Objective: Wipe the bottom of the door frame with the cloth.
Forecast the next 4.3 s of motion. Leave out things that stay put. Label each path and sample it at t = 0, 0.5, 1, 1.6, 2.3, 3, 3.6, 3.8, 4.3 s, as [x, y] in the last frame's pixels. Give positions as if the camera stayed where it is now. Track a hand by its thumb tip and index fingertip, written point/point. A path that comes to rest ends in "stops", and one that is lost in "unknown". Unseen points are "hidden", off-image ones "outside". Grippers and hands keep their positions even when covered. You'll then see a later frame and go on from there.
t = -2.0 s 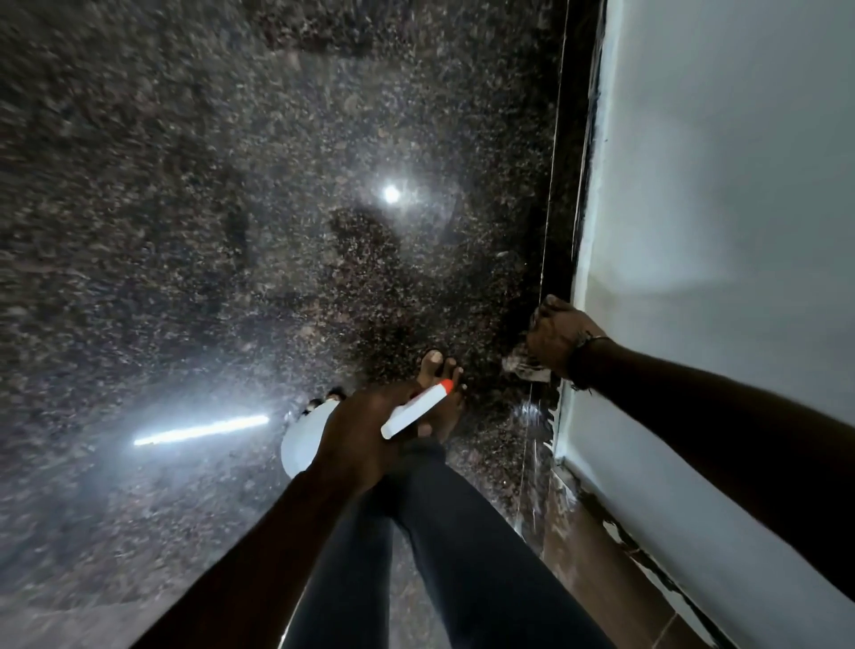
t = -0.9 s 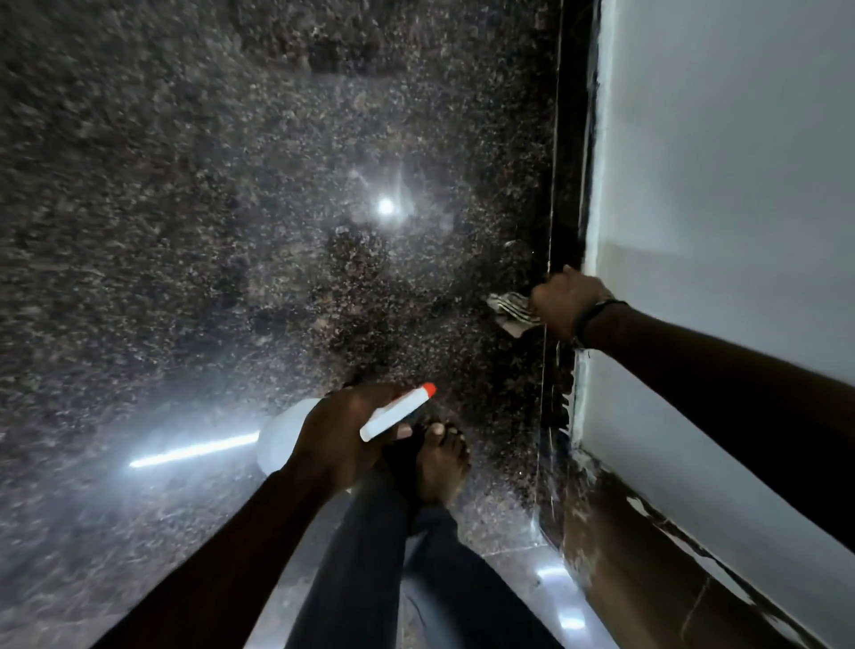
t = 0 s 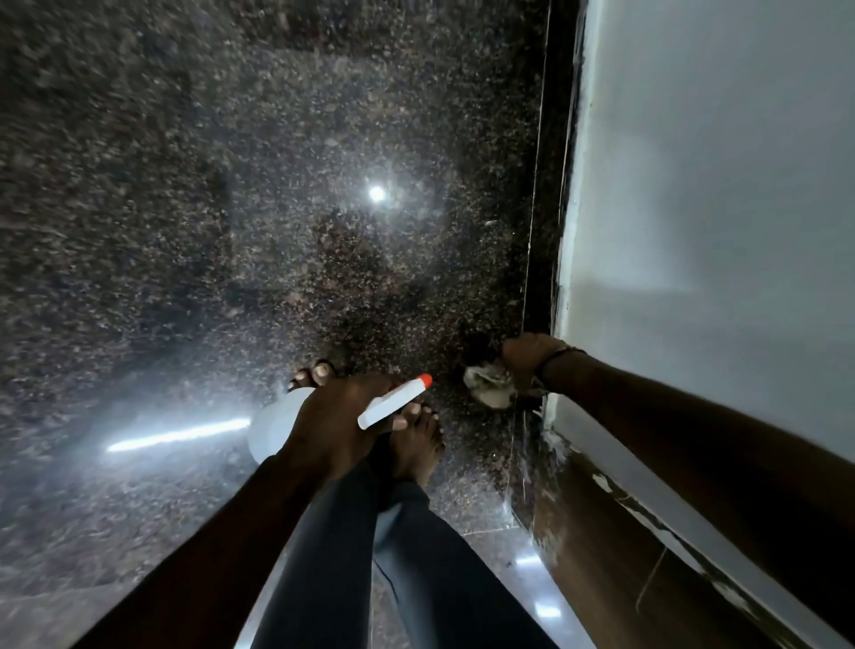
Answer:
white spray bottle with orange nozzle: [329, 418] [337, 446] [332, 475] [321, 504] [307, 520] [316, 534] [337, 578] [337, 581] [324, 595]
striped beige cloth: [490, 384] [490, 312] [494, 398] [489, 404] [490, 397] [489, 476] [481, 395] [485, 431] [494, 489]
left hand: [408, 420]/[395, 412] [407, 440]/[403, 419] [409, 479]/[407, 448] [405, 499]/[401, 472] [384, 519]/[393, 480] [387, 536]/[390, 503] [418, 578]/[408, 547] [417, 583]/[408, 543] [395, 592]/[393, 559]
right hand: [514, 375]/[504, 352] [527, 331]/[525, 319] [512, 385]/[516, 377] [519, 425]/[522, 405] [498, 395]/[500, 379] [483, 446]/[494, 456] [511, 424]/[515, 410] [508, 421]/[501, 404] [498, 473]/[505, 469]

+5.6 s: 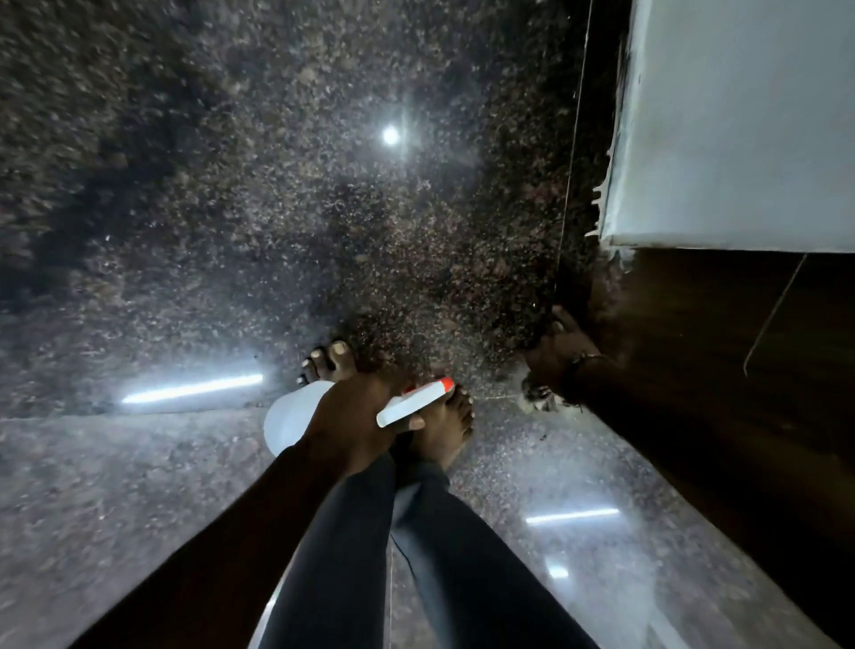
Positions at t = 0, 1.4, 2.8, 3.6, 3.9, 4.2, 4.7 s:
white spray bottle with orange nozzle: [345, 413] [346, 451] [349, 416] [362, 360] [375, 303] [394, 257] [400, 200]
striped beige cloth: [541, 396] hidden hidden hidden [512, 332] [509, 323] [543, 245]
left hand: [425, 418]/[408, 402] [432, 462]/[418, 442] [453, 421]/[459, 406] [456, 368]/[457, 339] [465, 300]/[461, 292] [474, 263]/[467, 259] [487, 206]/[467, 208]

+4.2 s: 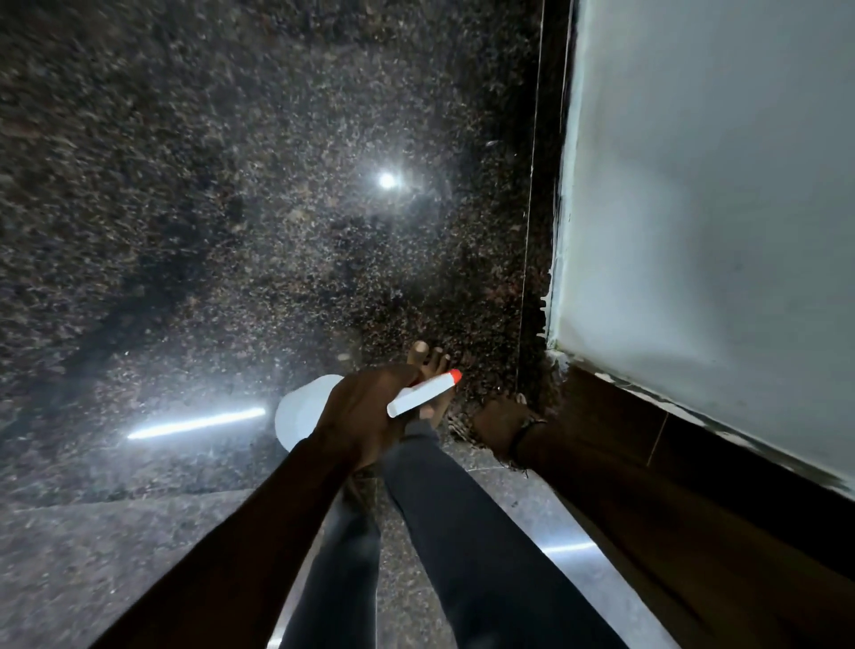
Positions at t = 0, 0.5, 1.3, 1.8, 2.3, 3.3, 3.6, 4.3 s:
white spray bottle with orange nozzle: [355, 405] [358, 365] [356, 364] [350, 326] [315, 272] [344, 187] [352, 162] outside
striped beige cloth: [466, 424] [497, 349] [484, 370] [501, 275] [501, 309] [514, 241] [518, 220] [493, 162]
left hand: [419, 406]/[414, 403] [425, 369]/[413, 363] [408, 384]/[402, 360] [422, 327]/[415, 322] [405, 275]/[406, 269] unknown
right hand: [491, 424]/[486, 412] [504, 336]/[508, 327] [486, 354]/[495, 354] [510, 269]/[517, 264] [503, 271]/[510, 276] unknown

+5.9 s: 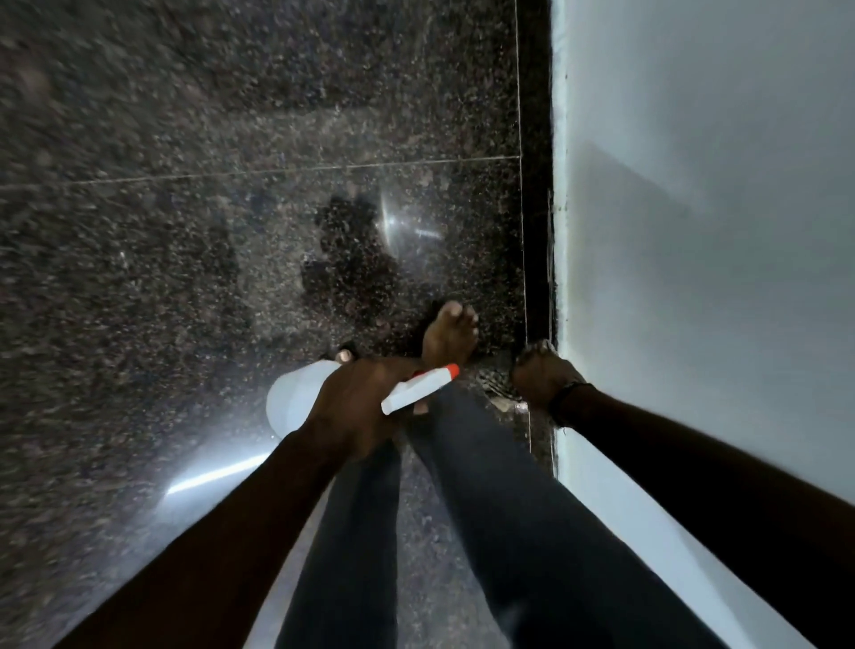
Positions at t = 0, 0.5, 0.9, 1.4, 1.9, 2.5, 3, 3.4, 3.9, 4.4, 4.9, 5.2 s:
white spray bottle with orange nozzle: [349, 396] [338, 365] [353, 348] [380, 284] [351, 257] [324, 227] [349, 167] [324, 131] [311, 44] [324, 25] outside outside
striped beige cloth: [501, 391] [497, 370] [495, 353] [491, 332] [510, 310] [515, 255] [486, 244] [493, 212] [513, 193] [506, 90] [479, 124] [490, 108]
left hand: [422, 403]/[428, 398] [406, 367]/[417, 345] [430, 350]/[430, 333] [464, 283]/[445, 287] [401, 259]/[413, 257] [383, 231]/[401, 230] [409, 178]/[412, 170] [400, 146]/[415, 137] [433, 7]/[438, 47] [418, 19]/[424, 29] outside outside

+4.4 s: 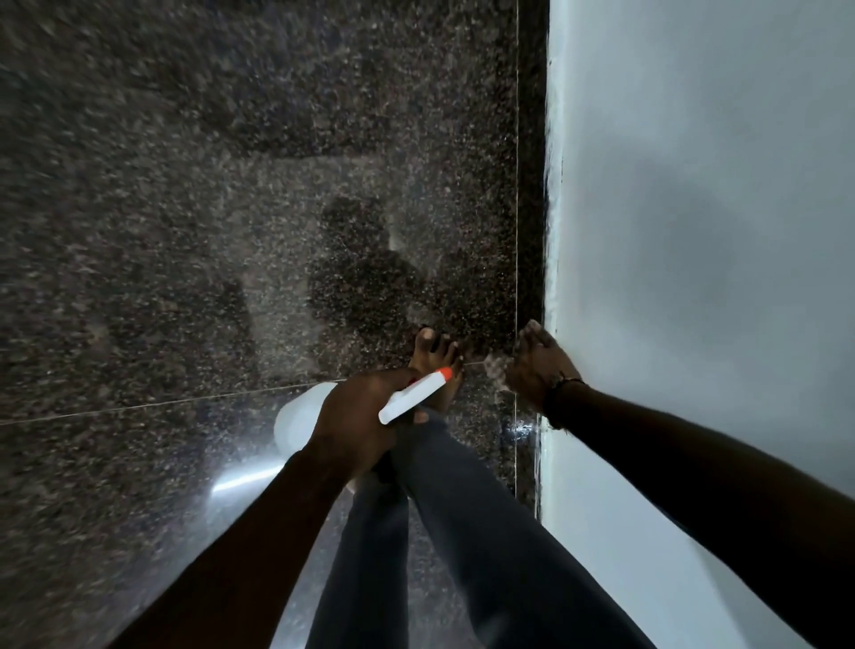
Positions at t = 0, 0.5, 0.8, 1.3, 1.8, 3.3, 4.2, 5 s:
white spray bottle with orange nozzle: [350, 411] [364, 356] [361, 328] [327, 321] [330, 283] [295, 153] outside outside
striped beige cloth: [500, 372] [476, 383] [488, 347] [505, 314] [511, 341] [520, 220] [488, 133] [519, 102]
left hand: [425, 411]/[430, 393] [448, 368]/[434, 363] [431, 336]/[433, 323] [380, 325]/[396, 312] [394, 290]/[426, 265] [372, 160]/[383, 158] outside/[370, 25] outside
right hand: [486, 343]/[476, 369] [496, 379]/[487, 355] [499, 339]/[502, 340] [505, 299]/[514, 294] [505, 305]/[507, 304] [508, 186]/[515, 195] [518, 118]/[533, 136] [512, 70]/[519, 92]

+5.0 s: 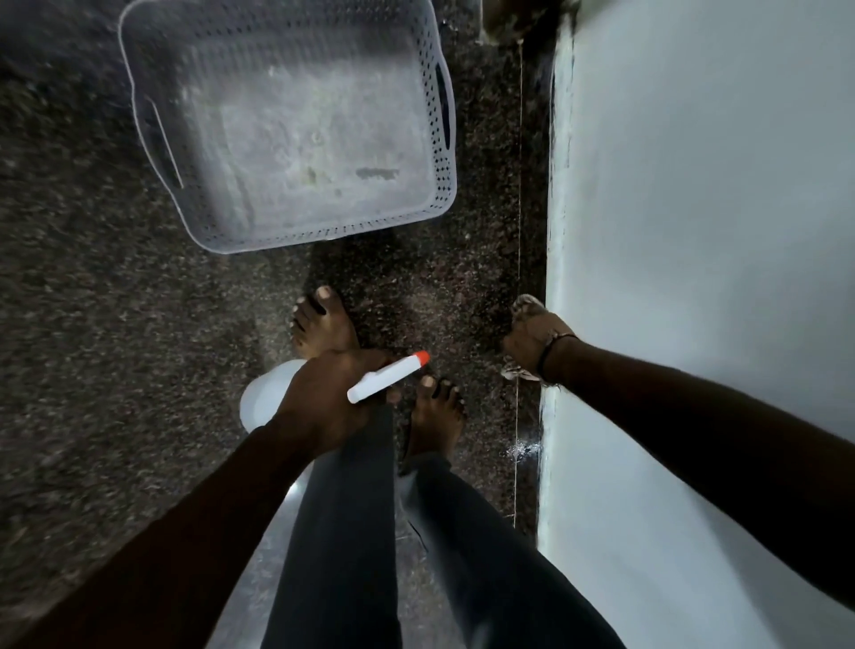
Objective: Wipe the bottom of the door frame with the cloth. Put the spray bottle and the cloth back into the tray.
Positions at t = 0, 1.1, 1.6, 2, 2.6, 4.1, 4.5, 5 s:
white spray bottle with orange nozzle: [319, 389] [288, 296] [323, 275] [329, 223] [333, 158] [279, 96] [250, 120] [236, 107]
striped beige cloth: [518, 368] [492, 292] [502, 279] [498, 227] [484, 221] [507, 130] [493, 119] [492, 171]
left hand: [374, 392]/[390, 392] [362, 303]/[358, 300] [405, 279]/[400, 275] [400, 220]/[407, 216] [420, 149]/[421, 138] [370, 91]/[366, 73] [330, 120]/[337, 88] [291, 96]/[279, 47]
right hand: [513, 348]/[519, 349] [495, 282]/[496, 269] [510, 261]/[510, 256] [512, 221]/[514, 206] [496, 207]/[496, 212] [507, 88]/[517, 102] [509, 78]/[512, 92] [492, 139]/[491, 150]

